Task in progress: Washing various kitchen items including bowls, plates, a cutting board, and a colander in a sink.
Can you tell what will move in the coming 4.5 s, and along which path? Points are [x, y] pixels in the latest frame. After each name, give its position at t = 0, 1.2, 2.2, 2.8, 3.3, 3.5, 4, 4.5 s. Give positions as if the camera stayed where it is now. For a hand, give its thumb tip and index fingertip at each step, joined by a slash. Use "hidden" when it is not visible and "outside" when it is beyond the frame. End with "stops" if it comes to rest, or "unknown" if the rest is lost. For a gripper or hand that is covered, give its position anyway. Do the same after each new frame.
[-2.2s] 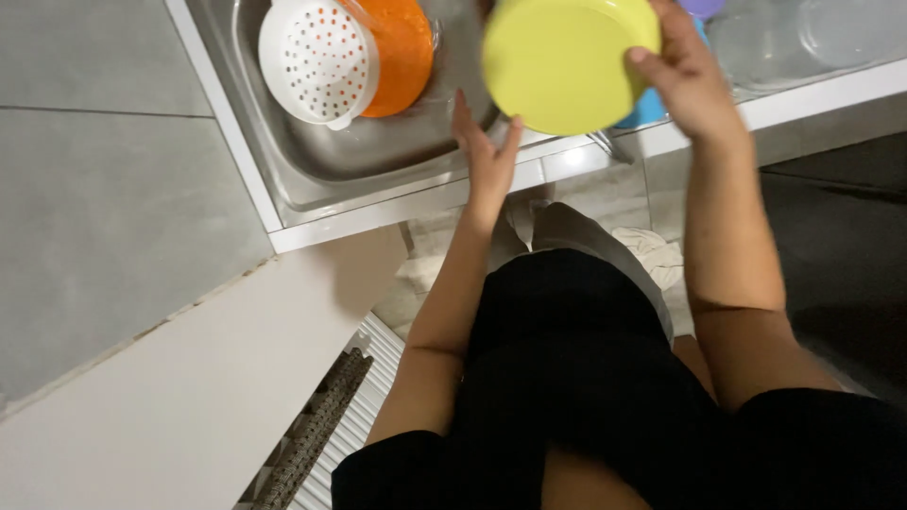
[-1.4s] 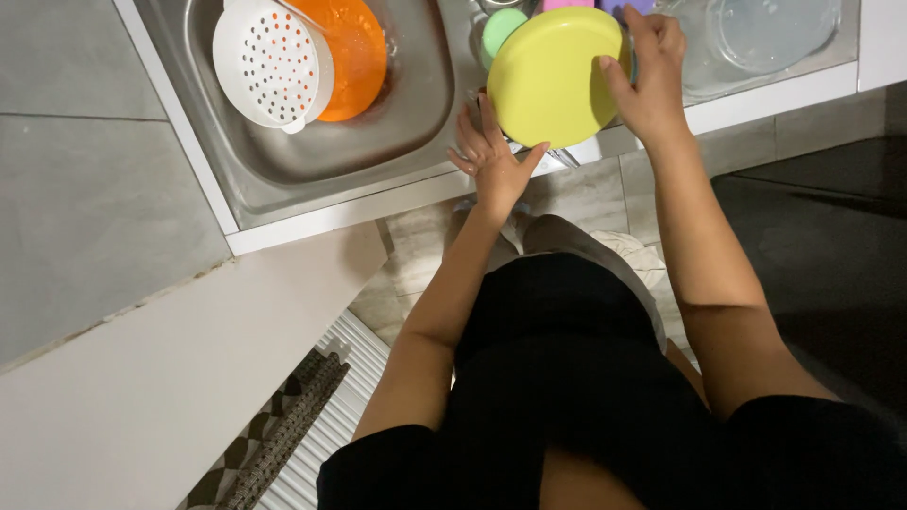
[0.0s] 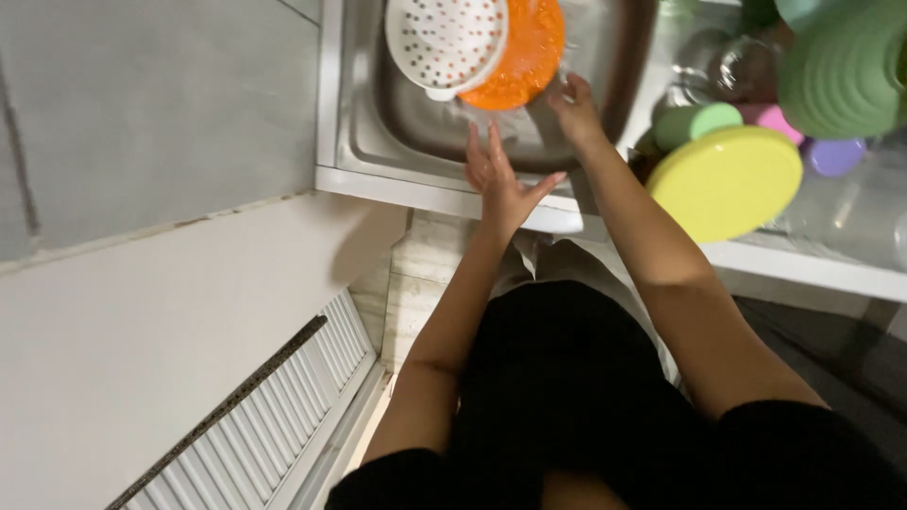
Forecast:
orange plastic deep plate: [513, 45] [525, 40] [487, 30] [500, 57] [501, 44] [493, 26] [510, 58] [491, 18]
left hand: [563, 180]/[489, 122] [502, 54]/[510, 51] [426, 75]/[448, 55] [437, 63]/[463, 67] [453, 90]/[464, 80] [450, 68]/[457, 51] [456, 97]/[467, 87] [443, 49]/[448, 41]
right hand: [552, 98]/[568, 77] [545, 33]/[541, 17] [544, 28]/outside [521, 131]/[494, 109] [552, 93]/[580, 44] [553, 73]/[571, 33] [577, 81]/[584, 53] [513, 121]/[500, 60]

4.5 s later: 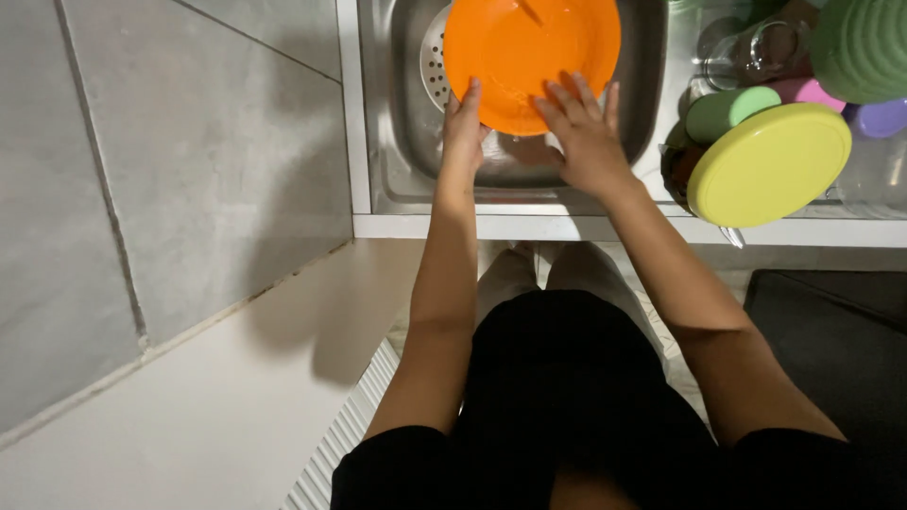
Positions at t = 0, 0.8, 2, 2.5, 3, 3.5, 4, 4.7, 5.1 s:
orange plastic deep plate: [533, 51] [623, 72] hidden hidden hidden hidden hidden hidden hidden
white plastic colander: [437, 57] [520, 55] outside outside outside [651, 114] [577, 97] [491, 83] [498, 71]
left hand: [475, 83]/[476, 73] [514, 138]/[517, 123] [602, 118]/[579, 105] [609, 119]/[584, 107] [557, 98]/[537, 92] [541, 54]/[536, 45] [466, 91]/[476, 82] [453, 114]/[470, 92] [459, 105]/[472, 84]
right hand: [558, 144]/[543, 89] [649, 143]/[648, 133] unknown

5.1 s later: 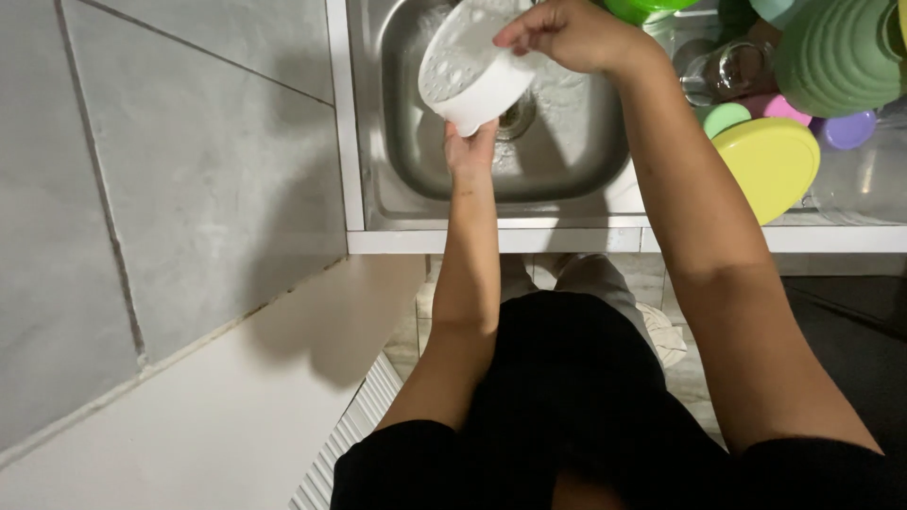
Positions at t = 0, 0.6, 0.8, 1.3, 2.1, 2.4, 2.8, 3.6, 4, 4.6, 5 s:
white plastic colander: [478, 62] [523, 59] [546, 62] [546, 37] [529, 112] [525, 120] [552, 135] [578, 80] [535, 68] [487, 90] [561, 101]
left hand: [449, 109]/[461, 88] [455, 91]/[476, 71] [491, 51]/[499, 44] [510, 5]/[519, 1] [455, 118]/[467, 113] [473, 128]/[463, 121] [481, 147]/[499, 144] [487, 44]/[507, 33] [457, 67]/[452, 39] [441, 100]/[403, 80] [489, 132]/[497, 126]
right hand: [530, 41]/[504, 36] [586, 58]/[576, 60] [592, 93]/[577, 94] [612, 84]/[586, 97] [524, 145]/[524, 136] [538, 180]/[528, 157] [591, 140]/[620, 93] [606, 131]/[670, 74] [594, 88]/[607, 55] [559, 71]/[556, 73] [622, 68]/[642, 52]

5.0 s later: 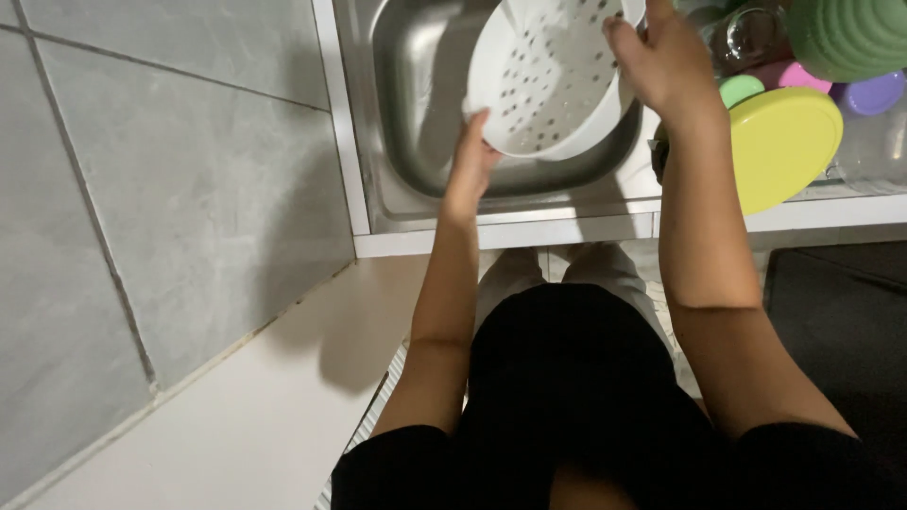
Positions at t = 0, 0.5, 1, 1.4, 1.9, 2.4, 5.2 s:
white plastic colander: [553, 71] [521, 45] [517, 52] [540, 49] [502, 69] [506, 94] [478, 106]
left hand: [481, 110]/[491, 105] [460, 51]/[433, 27] [522, 57]/[526, 40] [533, 24]/[538, 19] [435, 102]/[461, 78] [432, 125]/[453, 118] [453, 160]/[411, 153]
right hand: [611, 28]/[632, 10] [612, 35]/[588, 33] [529, 65]/[574, 15] [551, 86]/[575, 29] [575, 62]/[578, 35] [549, 109]/[579, 84] unknown

